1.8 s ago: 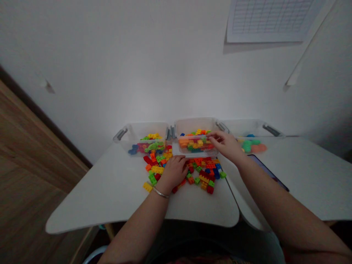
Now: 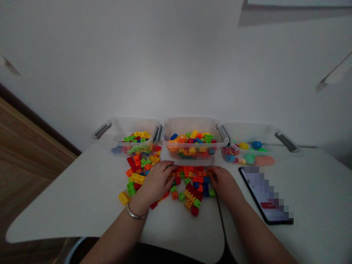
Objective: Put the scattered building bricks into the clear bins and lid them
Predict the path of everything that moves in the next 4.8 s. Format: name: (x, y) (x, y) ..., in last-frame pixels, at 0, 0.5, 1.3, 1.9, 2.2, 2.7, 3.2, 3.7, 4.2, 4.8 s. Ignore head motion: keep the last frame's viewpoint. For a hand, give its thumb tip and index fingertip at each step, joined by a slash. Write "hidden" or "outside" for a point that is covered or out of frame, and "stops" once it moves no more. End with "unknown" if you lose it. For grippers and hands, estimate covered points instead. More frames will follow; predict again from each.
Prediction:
small yellow brick: hidden (209, 173) (209, 172) (204, 127) (193, 136) stops
left hand: (173, 177)/(178, 169) (176, 178)/(178, 168) (189, 183)/(190, 168) (183, 175)/(190, 167) (183, 185)/(188, 174) (186, 194)/(185, 173) stops
right hand: (211, 174)/(205, 173) (209, 175)/(205, 171) (209, 172)/(206, 167) (202, 128)/(202, 123) (198, 133)/(200, 131) (200, 136)/(197, 131) (206, 178)/(200, 174) (209, 174)/(205, 170) (211, 172)/(207, 170) (211, 181)/(204, 171)

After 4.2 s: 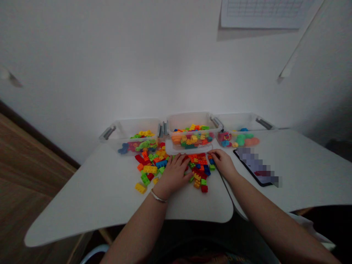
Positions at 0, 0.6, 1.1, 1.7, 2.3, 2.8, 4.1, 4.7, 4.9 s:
small orange brick: hidden (208, 157) (209, 158) (218, 125) hidden hidden hidden hidden hidden
small lime green brick: (212, 167) (212, 167) (212, 167) (212, 167) (212, 167) (212, 167) (217, 161) (223, 153) (224, 153)
right hand: (211, 155)/(208, 154) (213, 162)/(206, 156) (211, 159)/(207, 157) (216, 126)/(217, 125) (208, 123)/(206, 118) (218, 157)/(215, 153) (213, 163)/(211, 160) (221, 155)/(219, 152) (221, 155)/(219, 152)

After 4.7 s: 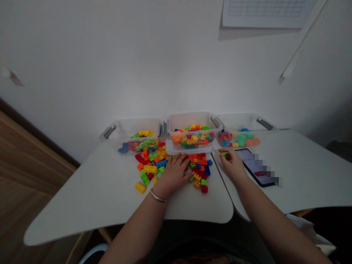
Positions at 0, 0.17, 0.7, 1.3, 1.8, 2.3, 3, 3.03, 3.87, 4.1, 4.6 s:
small lime green brick: (223, 153) (225, 154) (223, 155) (210, 117) hidden hidden hidden hidden hidden hidden hidden
light blue brick: (210, 163) (210, 163) (210, 163) (210, 163) (210, 163) (210, 163) (210, 162) (210, 162) (215, 143) (209, 123) (199, 118)
right hand: (221, 155)/(219, 152) (221, 155)/(219, 153) (220, 157)/(218, 154) (207, 119)/(208, 116) (201, 126)/(199, 124) (211, 145)/(210, 139) (210, 165)/(206, 160) (210, 165)/(206, 160) (215, 146)/(215, 141) (208, 127)/(210, 120) (200, 122)/(201, 116)

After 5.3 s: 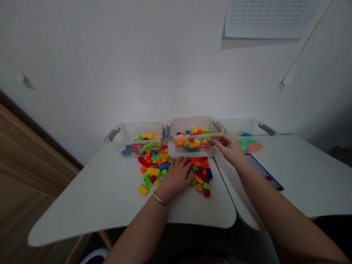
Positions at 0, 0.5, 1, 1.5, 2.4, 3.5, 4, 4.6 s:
small red brick: hidden hidden (208, 159) (209, 159) (214, 157) (192, 129) stops
right hand: (213, 141)/(211, 138) (213, 163)/(206, 159) (214, 163)/(206, 159) (214, 162)/(208, 158) (212, 160)/(213, 158) (209, 127)/(209, 122) (210, 162)/(204, 162) (212, 165)/(207, 162)

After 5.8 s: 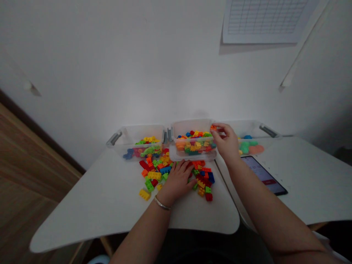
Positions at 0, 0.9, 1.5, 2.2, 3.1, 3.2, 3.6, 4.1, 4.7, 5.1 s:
long orange brick: (206, 169) (206, 169) (206, 169) (209, 166) (217, 150) (217, 143) (202, 126) hidden hidden hidden
right hand: (211, 130)/(210, 126) (202, 130)/(200, 125) (211, 162)/(207, 161) (212, 165)/(209, 162) (219, 153)/(219, 149) (220, 147)/(220, 143) (205, 128)/(206, 128) (205, 133)/(203, 130) (212, 165)/(205, 164) (211, 166)/(204, 164)

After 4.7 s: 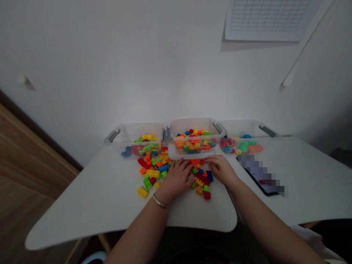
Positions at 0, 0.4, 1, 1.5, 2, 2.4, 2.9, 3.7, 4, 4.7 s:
small orange brick: (202, 162) (202, 162) (208, 163) (220, 148) (199, 125) hidden hidden hidden hidden hidden
dark blue brick: (210, 176) (210, 176) (210, 176) (210, 176) (210, 176) (210, 176) (210, 176) (210, 176) (209, 173) (210, 167)
right hand: (211, 164)/(204, 163) (210, 165)/(203, 163) (209, 165)/(209, 166) (217, 152)/(220, 145) (197, 127)/(199, 126) (196, 128)/(199, 118) (203, 148)/(202, 145) (211, 185)/(205, 170) (211, 178)/(205, 167) (210, 171)/(208, 162)

